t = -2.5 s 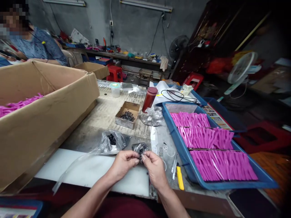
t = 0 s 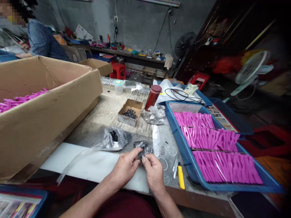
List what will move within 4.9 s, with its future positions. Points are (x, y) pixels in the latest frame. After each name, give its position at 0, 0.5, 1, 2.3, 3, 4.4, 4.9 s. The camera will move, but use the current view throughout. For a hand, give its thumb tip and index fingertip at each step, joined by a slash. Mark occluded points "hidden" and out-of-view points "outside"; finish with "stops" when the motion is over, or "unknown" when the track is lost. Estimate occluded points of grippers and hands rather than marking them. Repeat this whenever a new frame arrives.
small black plastic part: (140, 157) (140, 157) (140, 157) (140, 154) (124, 115) hidden hidden
left hand: (137, 160)/(144, 151) (137, 160)/(144, 151) (136, 160)/(144, 151) (135, 155)/(141, 144) (123, 118)/(126, 116) (116, 137)/(116, 140) (113, 138)/(118, 139)
right hand: (143, 157)/(143, 161) (142, 158)/(142, 163) (142, 157)/(142, 162) (143, 157)/(141, 161) (152, 156)/(150, 160) (145, 152)/(144, 155) (147, 152)/(144, 153)

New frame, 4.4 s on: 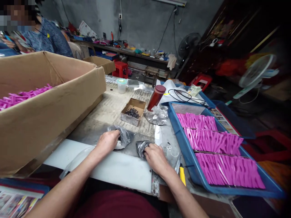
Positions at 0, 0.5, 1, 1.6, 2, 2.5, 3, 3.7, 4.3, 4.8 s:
small black plastic part: hidden hidden (126, 140) (140, 152) (144, 152) (144, 152) stops
left hand: (119, 135)/(119, 138) (116, 137)/(121, 138) (124, 142)/(127, 140) (140, 155)/(142, 153) (143, 154)/(147, 152) (144, 155)/(145, 149) (143, 157)/(146, 151) (143, 158)/(147, 151) (143, 160)/(148, 151) (142, 159)/(147, 148)
right hand: (147, 152)/(145, 155) (149, 152)/(145, 153) (149, 151)/(145, 151) (149, 152)/(148, 152) (149, 153)/(149, 152) (149, 156)/(146, 155) stops

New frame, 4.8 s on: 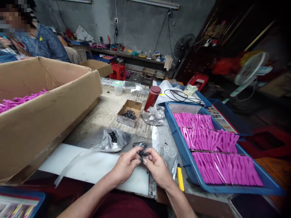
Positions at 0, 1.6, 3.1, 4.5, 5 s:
small black plastic part: hidden hidden (119, 137) (140, 153) (141, 152)
left hand: (139, 161)/(143, 150) (116, 140)/(115, 144) (120, 138)/(119, 136) (142, 155)/(141, 153) (141, 154)/(141, 153)
right hand: (144, 159)/(144, 156) (144, 153)/(140, 155) stops

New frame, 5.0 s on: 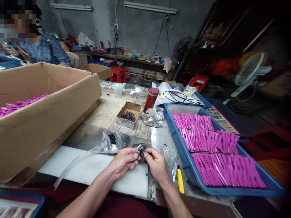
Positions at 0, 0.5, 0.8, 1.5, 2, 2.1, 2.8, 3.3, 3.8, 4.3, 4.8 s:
right hand: (145, 153)/(143, 155) (145, 152)/(144, 150) (144, 152)/(144, 151) (144, 154)/(142, 155) (144, 157)/(143, 160) (144, 156)/(142, 160) (143, 157)/(143, 162) (143, 157)/(143, 162) stops

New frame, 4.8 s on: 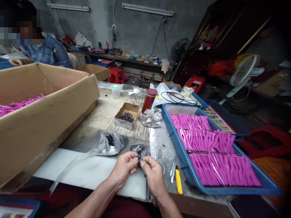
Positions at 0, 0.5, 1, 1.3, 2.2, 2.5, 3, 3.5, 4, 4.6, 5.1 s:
small black plastic part: hidden hidden hidden hidden hidden hidden hidden hidden hidden (125, 149) (135, 155)
left hand: (140, 158)/(139, 158) (140, 160)/(139, 160) (140, 162)/(139, 163) (141, 161)/(139, 162) (109, 138)/(109, 142) (112, 143)/(113, 146) (110, 141)/(111, 145) (107, 144)/(111, 144) (111, 142)/(111, 145) (123, 150)/(127, 151) (135, 159)/(138, 154)
right hand: (141, 161)/(141, 166) (141, 162)/(142, 168) (140, 163)/(142, 168) (139, 161)/(141, 166) (140, 157)/(138, 159) (139, 156)/(138, 159) (140, 156)/(138, 159) (140, 157)/(139, 160) (141, 157)/(138, 159) (142, 157)/(139, 157) (142, 157)/(141, 159)

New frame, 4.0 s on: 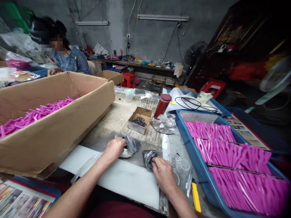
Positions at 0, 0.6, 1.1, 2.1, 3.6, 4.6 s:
small black plastic part: hidden (139, 152) (149, 160) (155, 162) stops
left hand: (125, 144)/(125, 147) (137, 153)/(141, 154) (149, 163)/(152, 159) (154, 163)/(156, 164) (155, 163)/(156, 166) (157, 164)/(156, 165)
right hand: (154, 162)/(151, 164) (156, 162)/(152, 162) (157, 163)/(155, 164) (156, 165)/(154, 160) (158, 161)/(157, 164) (160, 162)/(157, 166)

